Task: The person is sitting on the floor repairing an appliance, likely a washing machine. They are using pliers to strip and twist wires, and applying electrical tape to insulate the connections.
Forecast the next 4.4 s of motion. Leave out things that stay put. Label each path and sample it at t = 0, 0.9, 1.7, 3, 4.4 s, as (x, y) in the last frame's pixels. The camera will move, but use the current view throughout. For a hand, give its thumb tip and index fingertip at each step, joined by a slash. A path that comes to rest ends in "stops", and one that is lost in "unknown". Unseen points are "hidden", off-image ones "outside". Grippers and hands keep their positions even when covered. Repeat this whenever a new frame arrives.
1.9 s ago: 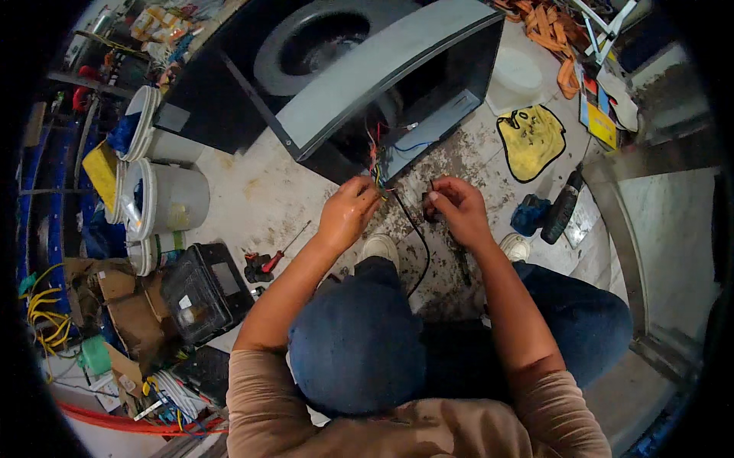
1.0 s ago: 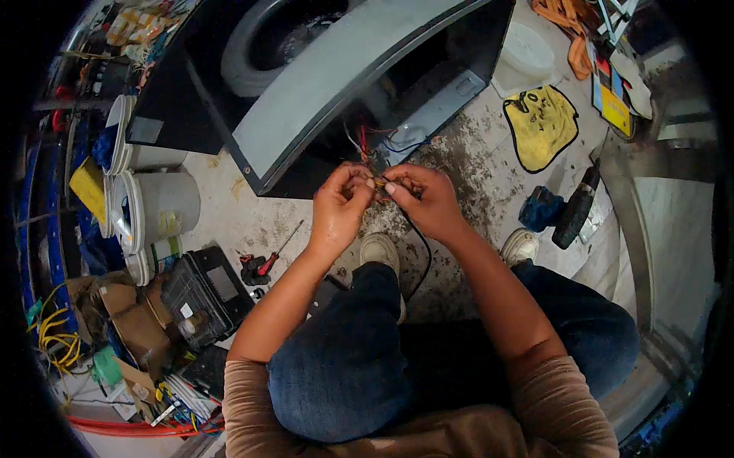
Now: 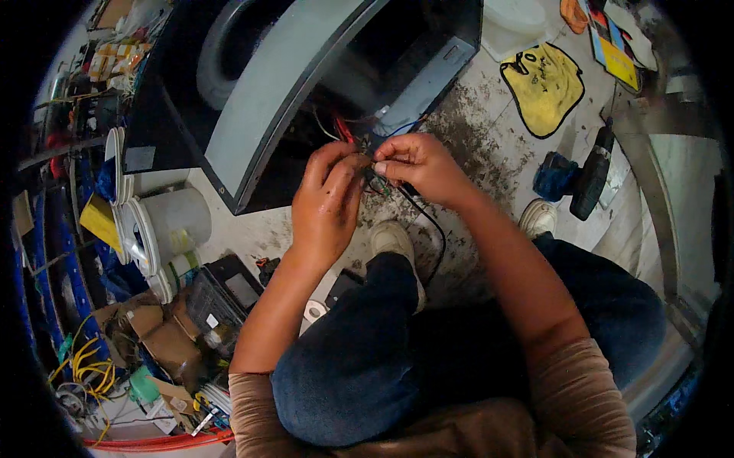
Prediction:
left hand: (357, 176)/(358, 159) (361, 174)/(359, 163) (369, 184)/(368, 159) (373, 179)/(372, 174) (374, 179)/(365, 167)

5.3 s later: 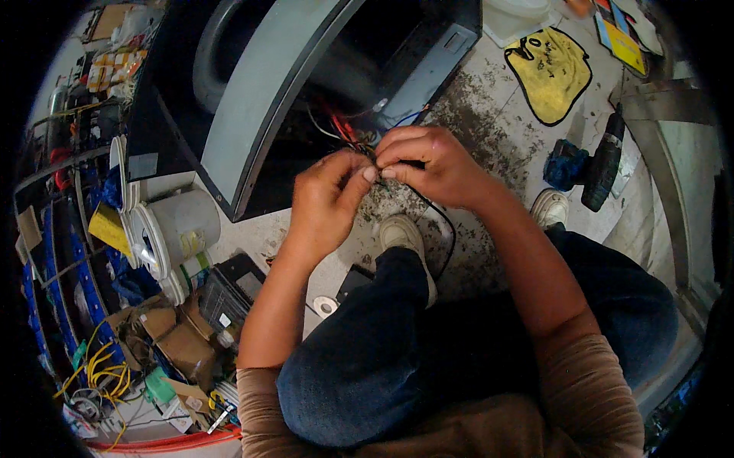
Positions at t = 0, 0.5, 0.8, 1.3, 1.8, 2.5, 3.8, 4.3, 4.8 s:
left hand: (372, 176)/(368, 176) (370, 180)/(361, 170) (369, 181)/(365, 178) (381, 166)/(363, 143) (368, 164)/(366, 155) (373, 165)/(371, 156) (369, 170)/(368, 161) (373, 178)/(372, 170) (374, 177)/(374, 166)
right hand: (388, 176)/(385, 166) (387, 173)/(382, 162) (384, 175)/(381, 166) (381, 154)/(380, 149) (378, 155)/(379, 145) (394, 142)/(401, 156) (413, 137)/(413, 137) (445, 170)/(452, 167) (450, 135)/(451, 130)

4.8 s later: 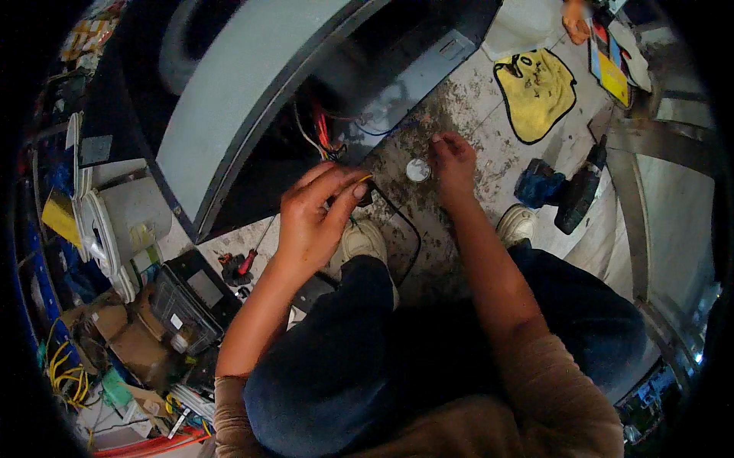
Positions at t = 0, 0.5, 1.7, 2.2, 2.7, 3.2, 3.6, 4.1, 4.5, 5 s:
dark crimping pliers: (447, 227) (447, 227) (447, 227) (454, 207) (448, 251) (456, 214) (410, 188) (394, 174) stops
small translucent crimp cap: (437, 137) (379, 162) (371, 165) (374, 165) (381, 169) (377, 172) (377, 167) (384, 169) (383, 168) (363, 168)
left hand: (360, 187)/(361, 175) (360, 182)/(360, 172) (359, 177)/(361, 160) (362, 178)/(364, 161) (363, 181)/(365, 167) (364, 182)/(365, 168) (361, 175)/(364, 160) (366, 177)/(370, 161) (370, 176)/(373, 160) (372, 175)/(374, 164)
right hand: (433, 143)/(434, 138) (393, 160)/(386, 148) (460, 243)/(486, 214) (450, 233)/(469, 188) (442, 264)/(438, 202) (440, 235)/(442, 193) (398, 208)/(387, 175) (389, 195)/(386, 169) (383, 193)/(379, 157) (374, 179)/(384, 150)

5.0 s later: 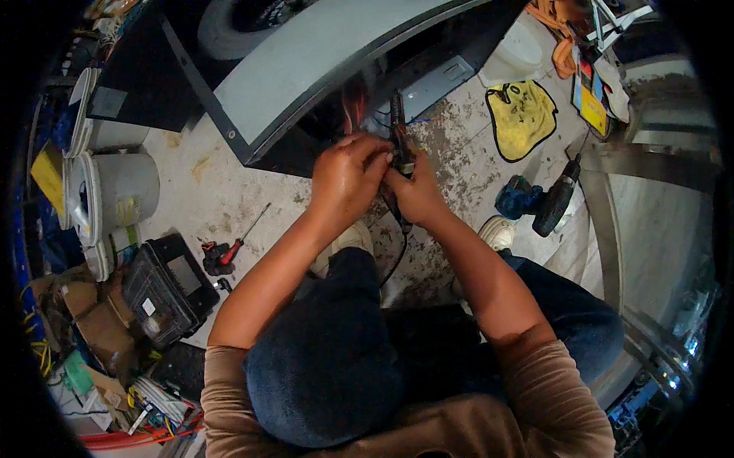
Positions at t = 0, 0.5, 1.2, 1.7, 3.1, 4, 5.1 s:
bundle of colored wires: (361, 135) (354, 142) (358, 144) (341, 166) (377, 141) (364, 145) (358, 139)
black capacitor with leads: hidden (378, 172) (388, 185) (423, 206) (417, 186) (386, 163) hidden
dark crimping pliers: (401, 155) (455, 207) (479, 208) stops
small translucent crimp cap: (381, 150) (367, 147) (411, 110) stops
left hand: (384, 157)/(385, 149) (360, 161)/(359, 150) (364, 156)/(363, 139) (343, 202)/(339, 195) (380, 171)/(380, 160) (363, 162)/(360, 155) (359, 155)/(360, 149)
right hand: (378, 168)/(387, 147) (441, 210)/(470, 192) (387, 164)/(382, 165) (411, 166)/(405, 180) (418, 127)/(401, 138) (411, 140)/(415, 125) (370, 153)/(363, 150)

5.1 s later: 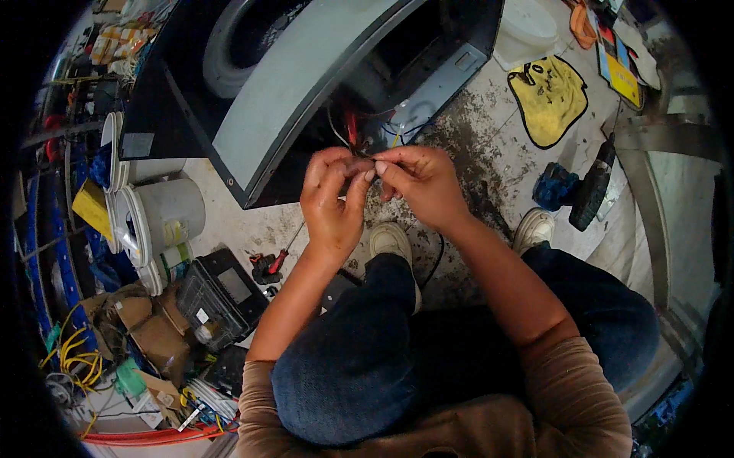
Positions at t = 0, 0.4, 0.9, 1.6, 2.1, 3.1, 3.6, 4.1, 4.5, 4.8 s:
left hand: (366, 171)/(365, 165) (369, 172)/(366, 162) (366, 172)/(369, 162) (371, 179)/(369, 174) (370, 186)/(364, 165) (373, 182)/(371, 170) (373, 187)/(371, 177) (374, 182)/(371, 184) (362, 184)/(368, 170) (372, 185)/(373, 178)
right hand: (377, 167)/(373, 163) (378, 170)/(374, 166) (382, 174)/(379, 170) (389, 181)/(385, 171) stops

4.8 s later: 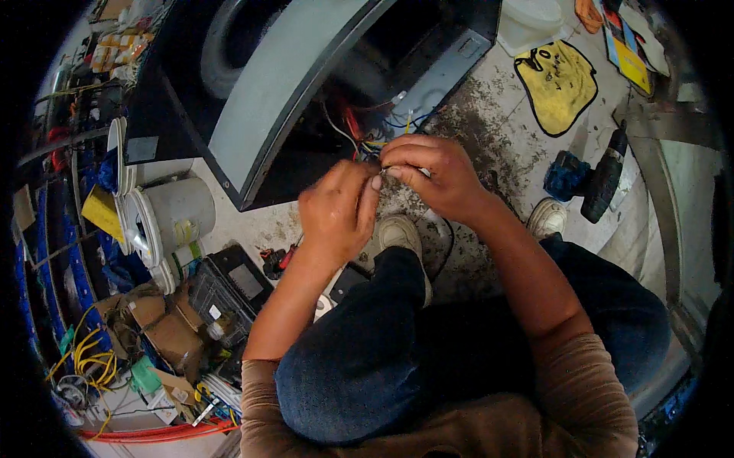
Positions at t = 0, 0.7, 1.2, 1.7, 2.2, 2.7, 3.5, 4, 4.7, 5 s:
left hand: (371, 181)/(371, 173) (374, 181)/(366, 173) (363, 182)/(364, 171) (373, 179)/(370, 183) (369, 178)/(367, 172) (361, 180)/(356, 170) (387, 169)/(373, 146) (380, 161)/(376, 152) (380, 163)/(378, 156) (387, 158)/(384, 150)
right hand: (392, 172)/(387, 162) (389, 171)/(383, 162) (392, 169)/(385, 158) (391, 178)/(383, 167) (391, 171)/(385, 161) (390, 170)/(385, 161) (391, 152)/(386, 150) (389, 154)/(390, 144) (394, 145)/(392, 143) (397, 144)/(399, 139)

